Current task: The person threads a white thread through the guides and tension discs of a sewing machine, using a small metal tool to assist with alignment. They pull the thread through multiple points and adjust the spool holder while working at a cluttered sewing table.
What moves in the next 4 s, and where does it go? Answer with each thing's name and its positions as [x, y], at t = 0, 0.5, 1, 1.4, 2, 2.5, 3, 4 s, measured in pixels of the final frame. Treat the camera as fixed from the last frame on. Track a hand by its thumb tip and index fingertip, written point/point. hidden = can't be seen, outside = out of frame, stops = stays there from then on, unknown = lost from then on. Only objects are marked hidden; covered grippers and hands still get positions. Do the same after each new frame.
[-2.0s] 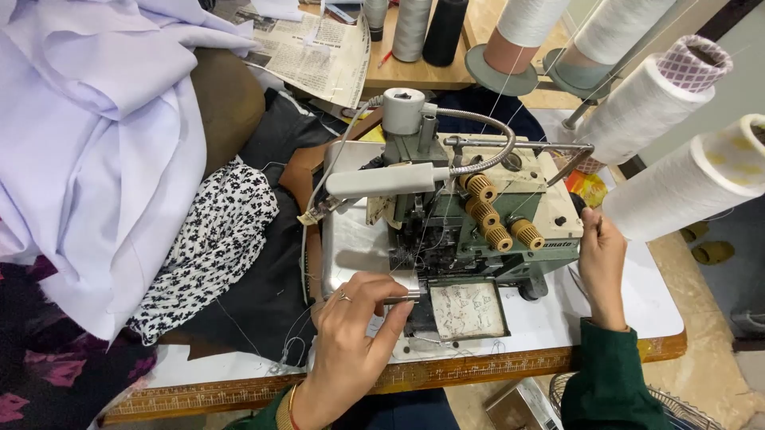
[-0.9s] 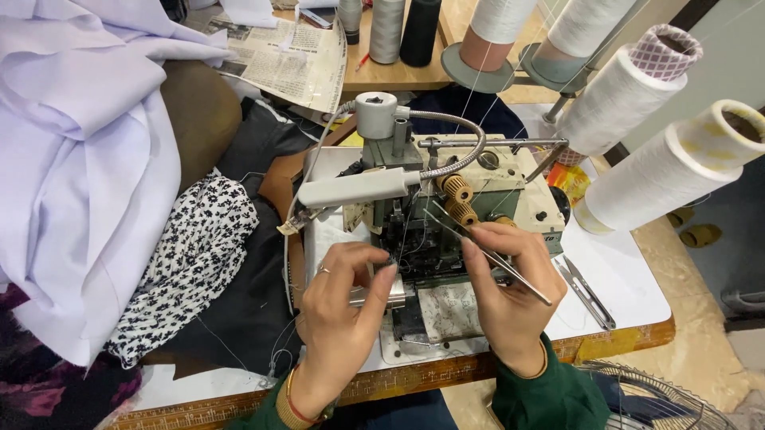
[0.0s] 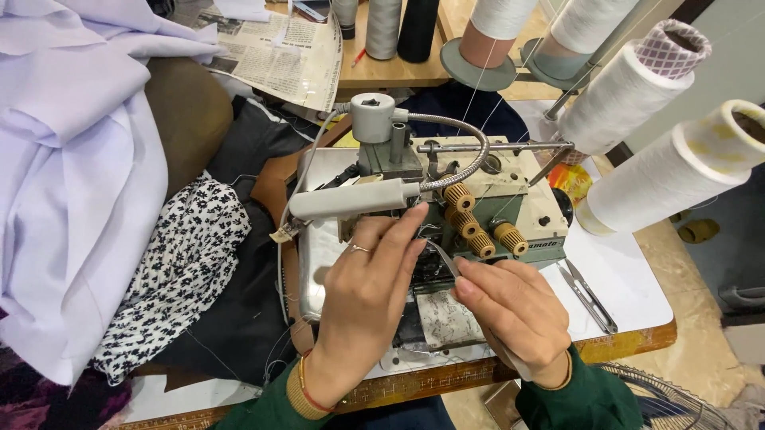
metal tweezers: [480, 305] [481, 294] [473, 323] [473, 330] [514, 216] [510, 213] [513, 199] [518, 158]
white thread: [422, 227] [419, 228] [412, 234] [414, 234] [432, 230] [431, 228] [429, 224] [437, 223]
left hand: [419, 245]/[420, 208] [413, 239]/[415, 233] [382, 258]/[392, 255] [387, 254]/[405, 254] [361, 308]/[355, 287] [354, 310]/[348, 292] [353, 312]/[351, 294] [356, 313]/[354, 296]
right hand: [455, 298]/[460, 283] [457, 306]/[464, 287] [445, 321]/[470, 314] [445, 324]/[460, 314] [479, 217]/[505, 224] [478, 210]/[501, 217] [474, 201]/[498, 205] [485, 167]/[508, 166]

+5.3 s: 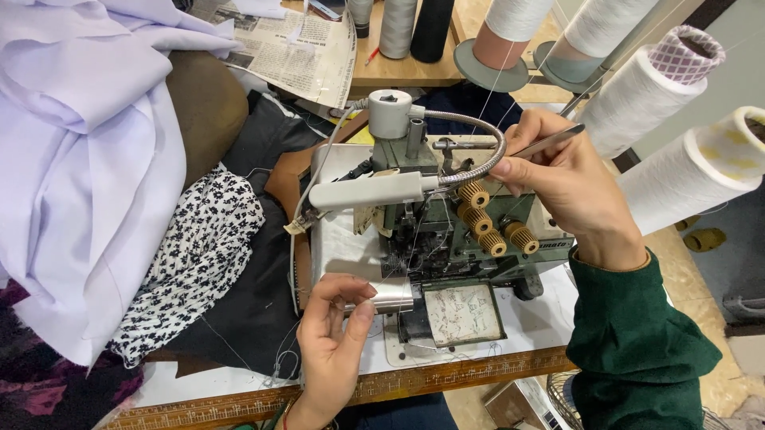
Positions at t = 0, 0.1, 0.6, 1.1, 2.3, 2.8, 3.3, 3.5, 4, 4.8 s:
metal tweezers: [516, 156] [516, 156] [524, 163] [554, 187] [460, 246] [462, 277] [518, 333] [541, 340] [524, 324] [511, 359]
white thread: [447, 215] [447, 215] [443, 215] [441, 213] [435, 202] [413, 224] [394, 232] [360, 253] [415, 241] [436, 288]
left hand: [366, 303]/[366, 287] [366, 303]/[366, 288] [367, 304]/[367, 288] [368, 305]/[368, 289] [375, 318]/[375, 305] [381, 306]/[376, 289] [359, 278]/[363, 277] [245, 295]/[262, 299] [217, 322]/[144, 316] [440, 362]/[437, 360]
right hand: [492, 164]/[519, 163] [492, 164]/[515, 163] [494, 170]/[521, 168] [524, 190]/[543, 183] [461, 264]/[454, 250] [465, 299]/[467, 298] [510, 342]/[520, 332] [535, 351]/[548, 337] [509, 328]/[519, 320] [516, 364]/[468, 344]

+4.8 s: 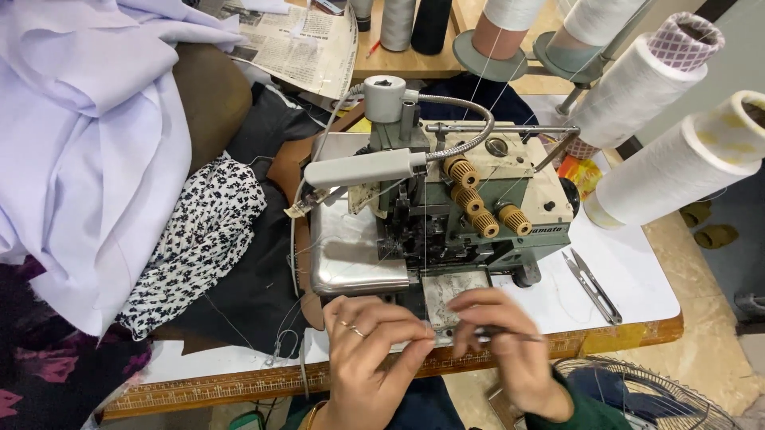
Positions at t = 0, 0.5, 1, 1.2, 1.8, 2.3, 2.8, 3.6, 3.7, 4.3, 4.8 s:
metal tweezers: [500, 333] [493, 332] [472, 333] [454, 339] [475, 322] [472, 316] [482, 304] [532, 309] [560, 335] [494, 312] [486, 303]
white thread: [426, 263] [412, 245] [414, 243] [416, 242] [430, 244] [428, 238] [433, 238] [411, 236] stops
left hand: [430, 333]/[428, 333] [397, 324]/[400, 320] [402, 313]/[399, 310] [401, 319]/[397, 317] [386, 298]/[385, 303] [371, 284]/[362, 309] [368, 304]/[368, 277] [385, 295]/[382, 295] [386, 285]/[378, 289] [393, 273]/[397, 273] [389, 271]/[393, 272]
right hand: [504, 337]/[459, 321] [451, 323]/[451, 312] [427, 304]/[427, 291] [407, 347]/[401, 288] [429, 302]/[426, 298] [425, 299]/[421, 291] [439, 286]/[433, 285] [523, 302]/[482, 293] [598, 364]/[514, 332] [497, 316]/[505, 307] [463, 303]/[472, 294]

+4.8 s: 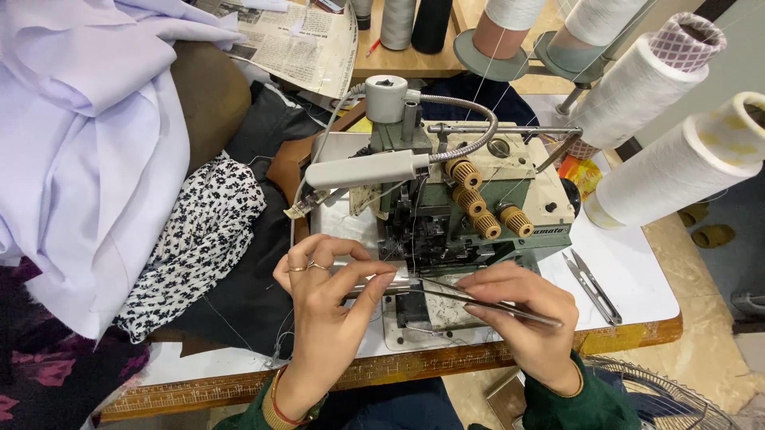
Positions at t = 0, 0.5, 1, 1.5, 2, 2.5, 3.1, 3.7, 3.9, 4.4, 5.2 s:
metal tweezers: [488, 305] [479, 304] [491, 298] [505, 216] [502, 214] [500, 211] [493, 212] [514, 231] [532, 254] [545, 279] [527, 315]
white thread: [414, 233] [416, 233] [412, 232] [434, 203] [433, 202] [431, 202] [423, 202] [419, 199] [418, 194] [409, 188] [372, 242]
left hand: [390, 273]/[394, 273] [391, 273]/[394, 275] [387, 275]/[391, 269] [371, 278]/[373, 275] [370, 280]/[372, 277] [371, 279]/[373, 276] [371, 281]/[373, 278] [384, 188]/[402, 180] [401, 172]/[395, 197] [379, 186]/[384, 191] [319, 324]/[325, 333]
right hand: [465, 305]/[473, 296] [462, 307]/[467, 296] [474, 297]/[475, 293] [487, 213]/[496, 214] [485, 210]/[492, 210] [484, 208]/[493, 208] [473, 208]/[480, 206] [493, 227]/[504, 220] [512, 251]/[525, 241] [526, 277]/[539, 268] [501, 312]/[513, 301]

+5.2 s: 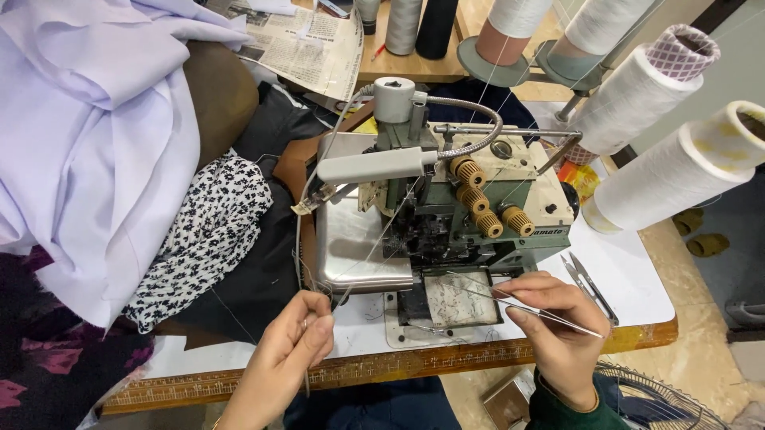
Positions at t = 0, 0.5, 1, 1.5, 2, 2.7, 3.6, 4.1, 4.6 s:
metal tweezers: [532, 311] [524, 312] [403, 397] [433, 397] [460, 396] [485, 350] [468, 308] [474, 299] [492, 347]
white thread: [380, 239] [362, 257] [384, 274] [425, 250] [421, 257] [406, 240] [406, 225] [410, 223] [391, 227]
left hand: [328, 317]/[333, 327] [290, 350]/[294, 337] [395, 386]/[395, 376] [281, 334]/[289, 339] [427, 418]/[453, 356] [443, 317]/[429, 330] [383, 241]/[382, 288] [392, 250]/[403, 295] [418, 286]/[419, 277]
right hand: [506, 308]/[518, 297] [495, 310]/[504, 300] outside/[421, 423] [439, 399]/[434, 381] [431, 409]/[427, 391] [466, 312]/[465, 333] [442, 308]/[456, 294] [449, 294]/[456, 292] [458, 332]/[468, 321]

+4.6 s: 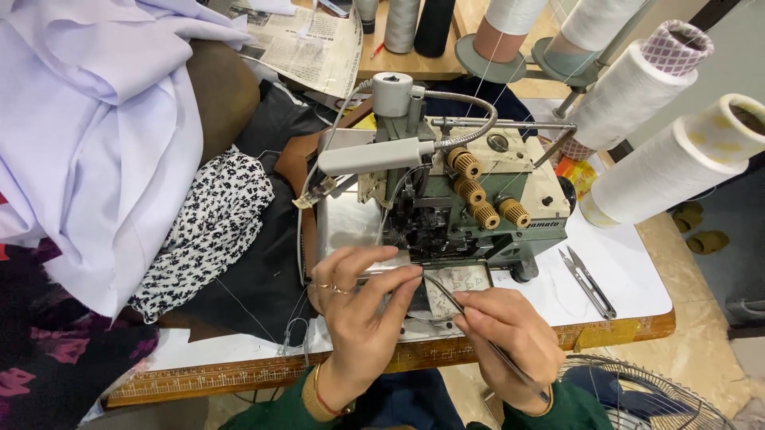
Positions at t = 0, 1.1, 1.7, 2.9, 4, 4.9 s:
metal tweezers: [488, 337] [513, 349] [612, 300] [474, 209] [443, 237] [429, 218]
white thread: [388, 221] [431, 227] [446, 218] [413, 197] [417, 182] [418, 179]
left hand: [415, 278]/[416, 269] [439, 287]/[450, 282] [398, 298]/[391, 275] [394, 239]/[386, 229] [386, 250]/[378, 242] [389, 244]/[379, 236]
right hand: [455, 323]/[464, 312] [487, 342]/[503, 337] [569, 262]/[576, 267] [445, 191]/[449, 199] [425, 230]/[428, 219] [427, 222]/[418, 214]

